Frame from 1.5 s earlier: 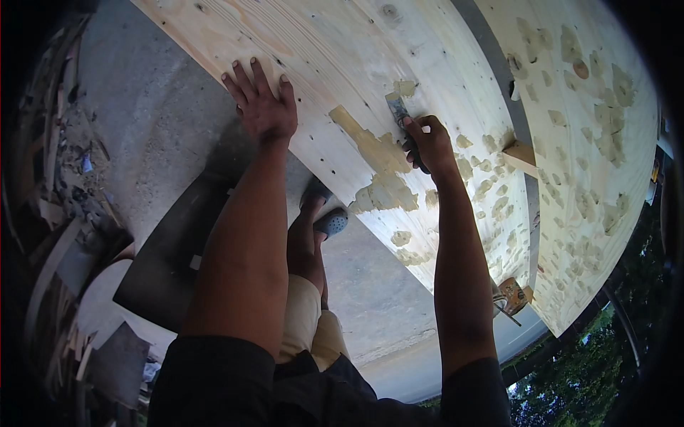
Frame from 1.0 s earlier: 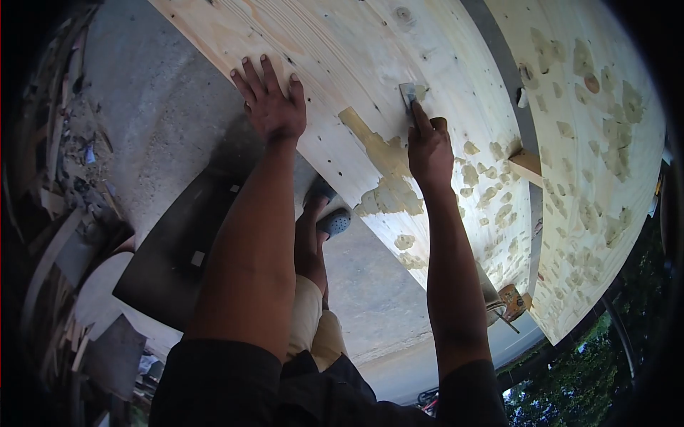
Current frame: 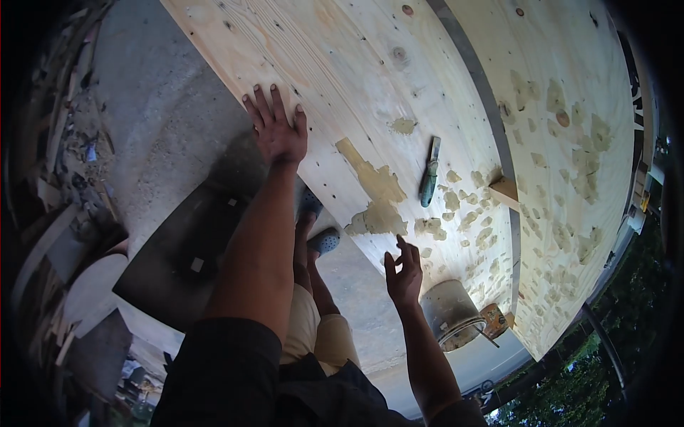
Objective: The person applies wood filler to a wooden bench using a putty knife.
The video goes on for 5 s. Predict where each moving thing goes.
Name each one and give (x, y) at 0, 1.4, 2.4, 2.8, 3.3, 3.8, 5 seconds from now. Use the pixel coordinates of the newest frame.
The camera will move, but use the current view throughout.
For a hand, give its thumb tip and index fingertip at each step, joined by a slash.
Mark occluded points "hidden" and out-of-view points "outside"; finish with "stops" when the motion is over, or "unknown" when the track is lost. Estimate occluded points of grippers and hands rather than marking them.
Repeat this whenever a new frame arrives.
left hand: (300, 107)/(273, 87) (213, 367)/(192, 359) (163, 312)/(123, 299) (129, 304)/(119, 297) (118, 295)/(119, 292) (117, 297)/(118, 293) (129, 282)/(127, 276)
right hand: (388, 256)/(399, 236) (417, 341)/(420, 333) (383, 370)/(384, 364) (398, 373)/(401, 366) stops

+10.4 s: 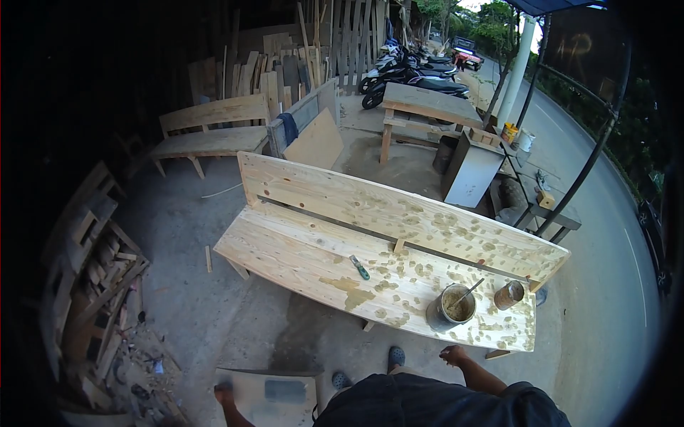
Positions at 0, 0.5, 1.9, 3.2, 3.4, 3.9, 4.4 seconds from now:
left hand: (219, 380)/(222, 382) (218, 385)/(223, 385) (232, 381)/(229, 386) (204, 369)/(204, 370) (177, 353)/(179, 354) (157, 294)/(158, 296) (148, 309)/(151, 315)
right hand: (439, 356)/(440, 355) (437, 354)/(438, 354) (435, 355)/(436, 355) (328, 257)/(329, 258) (273, 242)/(275, 243) (238, 241)/(241, 242) (159, 207)/(161, 207)

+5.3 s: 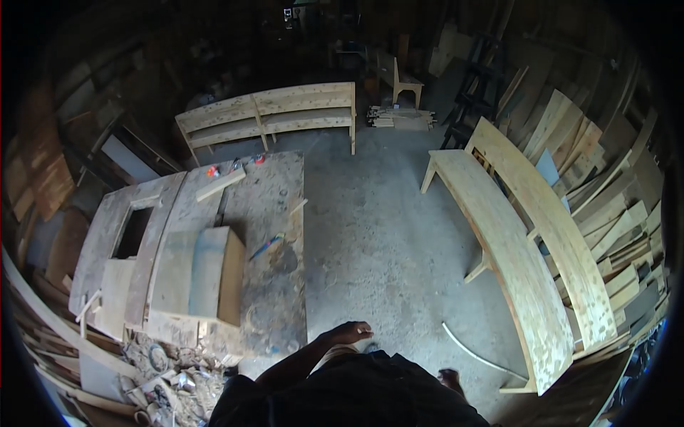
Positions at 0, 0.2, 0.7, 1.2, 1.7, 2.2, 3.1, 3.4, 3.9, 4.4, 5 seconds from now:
left hand: (371, 335)/(368, 332) (379, 290)/(377, 290) (399, 169)/(394, 173) (361, 174)/(353, 181) (369, 113)/(365, 118) (371, 92)/(369, 95) (337, 77)/(335, 80) (332, 92)/(329, 96) (316, 80)/(314, 82) (305, 77)/(305, 79) (283, 71)/(282, 72)
right hand: (435, 374)/(436, 374) (461, 286)/(461, 288) (457, 253)/(458, 254) (443, 150)/(443, 152) (421, 133)/(424, 136) (413, 97)/(413, 99) (375, 81)/(375, 82) (358, 75)/(358, 76) (340, 70)/(340, 72) (326, 70)/(326, 71) (294, 74)/(294, 76)

